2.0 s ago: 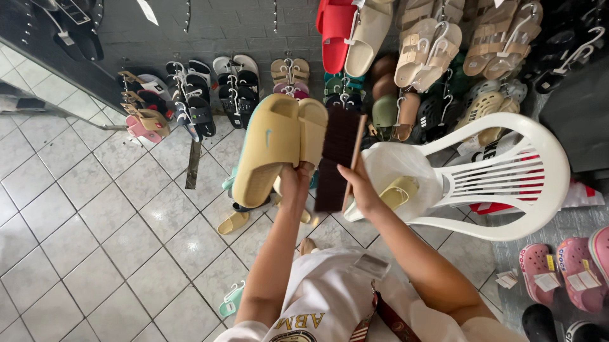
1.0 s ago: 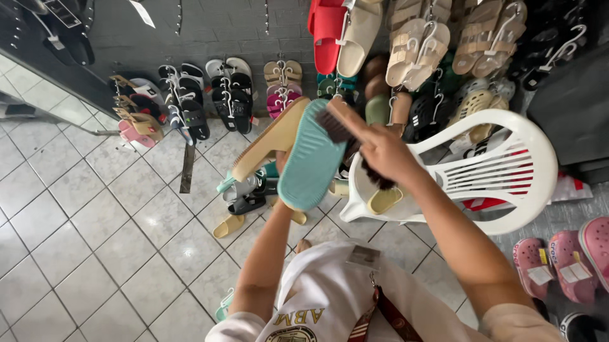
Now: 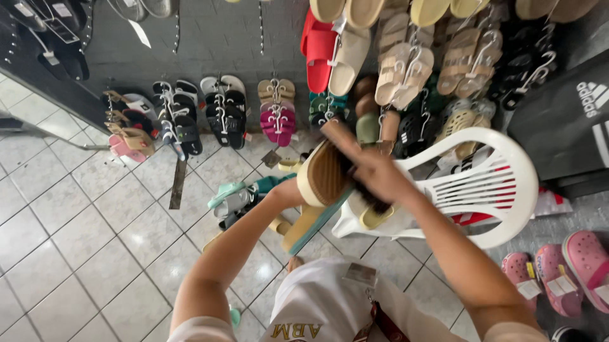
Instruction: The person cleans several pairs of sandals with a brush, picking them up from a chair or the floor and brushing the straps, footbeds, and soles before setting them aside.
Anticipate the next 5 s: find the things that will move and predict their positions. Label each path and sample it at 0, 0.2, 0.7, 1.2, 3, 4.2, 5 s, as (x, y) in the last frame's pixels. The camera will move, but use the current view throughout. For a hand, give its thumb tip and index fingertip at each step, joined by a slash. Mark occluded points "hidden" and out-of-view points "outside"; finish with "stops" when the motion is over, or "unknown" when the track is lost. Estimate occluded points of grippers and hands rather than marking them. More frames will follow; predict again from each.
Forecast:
yellow slide sandal with teal sole: (312, 223) (311, 220) (317, 225) (329, 212) (263, 161) (267, 167) (275, 170)
beige slide sandal with brown sole: (325, 173) (324, 172) (331, 173) (314, 166) (316, 152) (319, 156) (323, 165)
hand brush with dark bristles: (354, 163) (362, 165) (366, 167) (374, 183) (352, 163) (346, 164) (349, 171)
left hand: (337, 189)/(341, 180) (333, 204)/(347, 189) (332, 207)/(343, 198) (319, 190)/(331, 184) (289, 171)/(288, 162) (288, 173)/(291, 163) (292, 175)/(299, 170)
right hand: (357, 173)/(350, 154) (360, 174)/(356, 150) (365, 172)/(363, 153) (371, 187)/(373, 169) (342, 190)/(337, 171) (343, 186)/(348, 172) (345, 191)/(352, 175)

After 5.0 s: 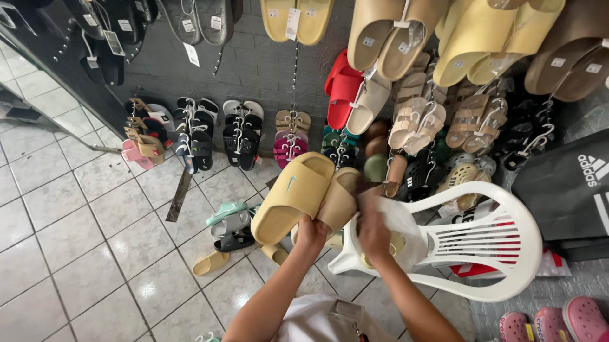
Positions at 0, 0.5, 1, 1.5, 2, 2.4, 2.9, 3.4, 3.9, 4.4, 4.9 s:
yellow slide sandal with teal sole: (292, 198) (286, 196) (285, 202) (281, 184) (301, 166) (266, 187) (125, 237) (80, 275) (119, 306) (100, 308) (64, 283)
beige slide sandal with brown sole: (340, 199) (333, 197) (329, 210) (332, 181) (354, 172) (324, 188) (198, 226) (154, 259) (184, 288) (167, 287) (130, 266)
hand brush with dark bristles: (366, 207) (365, 206) (351, 218) (346, 226) (432, 251) (405, 249) (346, 322) (294, 304) outside outside outside
left hand: (309, 205)/(315, 201) (302, 206)/(309, 200) (308, 213)/(303, 203) (298, 187)/(306, 185) (312, 176)/(324, 170) (280, 200)/(290, 187) (140, 254)/(157, 233) (96, 286)/(113, 266) (127, 315)/(148, 294) (108, 317)/(130, 295) (71, 292)/(95, 271)
right hand: (360, 226)/(369, 212) (356, 223)/(362, 208) (349, 239)/(353, 229) (354, 236)/(354, 229) (435, 245)/(449, 250) (406, 246)/(412, 246) (342, 317)/(353, 306) (292, 310)/(310, 300) outside outside outside/(255, 341)

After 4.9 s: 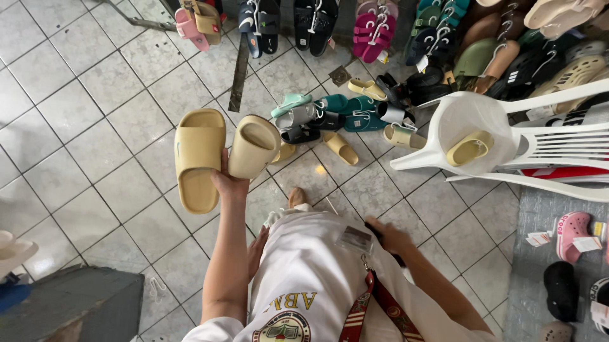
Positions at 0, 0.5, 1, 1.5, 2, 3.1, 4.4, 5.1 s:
yellow slide sandal with teal sole: (200, 160) (203, 140) (207, 139) (232, 112) (291, 97) (347, 73) (355, 82) (366, 68)
beige slide sandal with brown sole: (253, 147) (256, 131) (260, 128) (287, 120) (338, 111) (378, 79) (385, 89) (400, 66)
hand brush with dark bristles: (379, 234) (380, 209) (389, 209) (390, 193) (427, 175) (408, 139) (398, 145) (424, 119)
white plastic sandal hanger: hidden hidden hidden hidden hidden hidden (389, 145) (408, 107)
left hand: (208, 168)/(223, 150) (214, 151)/(228, 133) (217, 150)/(231, 130) (243, 126)/(257, 115) (300, 109)/(312, 103) (355, 82)/(361, 75) (360, 89)/(366, 84) (376, 74)/(382, 67)
right hand: (382, 241)/(369, 219) (377, 205)/(388, 187) (386, 202)/(398, 189) (394, 193)/(407, 179) (434, 174)/(444, 164) (415, 131)/(409, 136) (397, 134)/(393, 138) (413, 114)/(410, 99)

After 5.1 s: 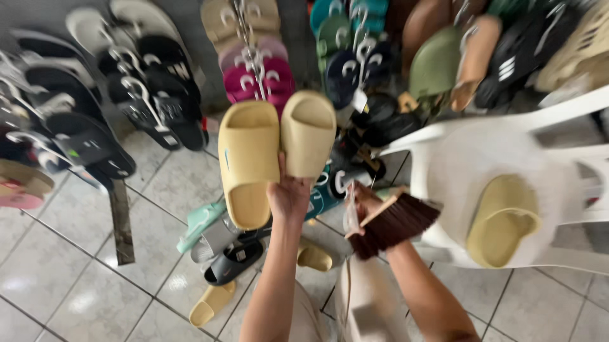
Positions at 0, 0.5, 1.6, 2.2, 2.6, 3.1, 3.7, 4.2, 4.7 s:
yellow slide sandal with teal sole: (249, 163) (190, 272) hidden hidden hidden hidden hidden hidden hidden
beige slide sandal with brown sole: (308, 135) (325, 195) hidden hidden hidden hidden hidden hidden hidden
hand brush with dark bristles: (392, 224) outside hidden hidden hidden hidden hidden hidden hidden
white plastic sandal hanger: (352, 209) (327, 264) hidden hidden hidden hidden hidden hidden hidden
left hand: (272, 166)/(279, 149) (268, 259)/(301, 246) unknown
right hand: (368, 216)/(349, 195) (369, 321)/(371, 329) unknown

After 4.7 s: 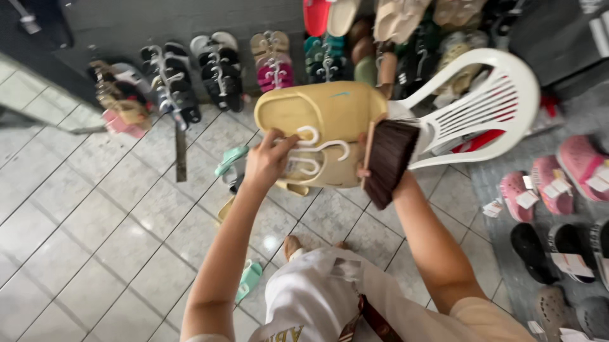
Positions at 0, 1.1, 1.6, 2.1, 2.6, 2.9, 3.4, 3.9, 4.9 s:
yellow slide sandal with teal sole: (322, 111) (315, 115) (313, 123) (305, 130) (304, 133) (318, 138) (286, 141) (291, 91) (239, 17)
beige slide sandal with brown sole: (333, 164) (317, 165) (318, 174) (335, 160) (317, 164) (338, 189) (332, 118) (336, 98) (275, 40)
hand brush with dark bristles: (388, 161) (376, 169) (381, 173) (341, 181) (336, 179) (352, 171) (337, 150) (333, 111) (306, 34)
white plastic sandal hanger: (316, 152) (319, 155) (332, 161) (317, 157) (314, 156) (335, 144) (317, 126) (296, 92) (249, 19)
left hand: (294, 152)/(300, 146) (294, 151)/(295, 151) (310, 158)/(311, 155) (298, 151)/(298, 148) (291, 152)/(294, 150) (298, 164)/(280, 157) (319, 142)/(318, 128) (321, 98)/(318, 98) (246, 3)/(238, 4)
right hand: (410, 138)/(388, 117) (370, 141)/(357, 135) (380, 145)/(357, 137) (323, 153)/(322, 143) (326, 154)/(329, 153) (334, 148)/(335, 151) (314, 131)/(314, 130) (315, 91)/(312, 93) outside/(359, 80)

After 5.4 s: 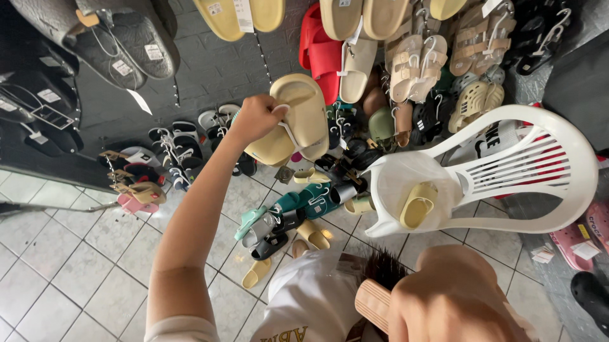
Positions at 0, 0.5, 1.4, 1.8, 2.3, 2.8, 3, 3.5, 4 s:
yellow slide sandal with teal sole: (265, 141) (250, 148) (270, 164) (284, 184) (289, 193) (290, 193) (286, 196) (289, 203) (314, 227)
beige slide sandal with brown sole: (303, 116) (293, 124) (308, 114) (305, 138) (318, 151) (313, 149) (307, 154) (314, 159) (327, 181)
hand brush with dark bristles: (415, 274) (456, 285) (337, 186) (340, 200) (347, 208) (346, 210) (344, 212) (357, 213) (374, 223)
white plastic sandal hanger: (287, 128) (273, 131) (294, 128) (290, 157) (297, 167) (302, 171) (300, 174) (303, 182) (322, 202)
left hand: (285, 117)/(279, 120) (269, 115)/(262, 122) (291, 126)/(289, 105) (297, 181)/(278, 141) (314, 194)/(304, 165) (317, 175)/(304, 163) (308, 168)/(299, 166) (299, 172)/(296, 173) (309, 183)/(314, 192)

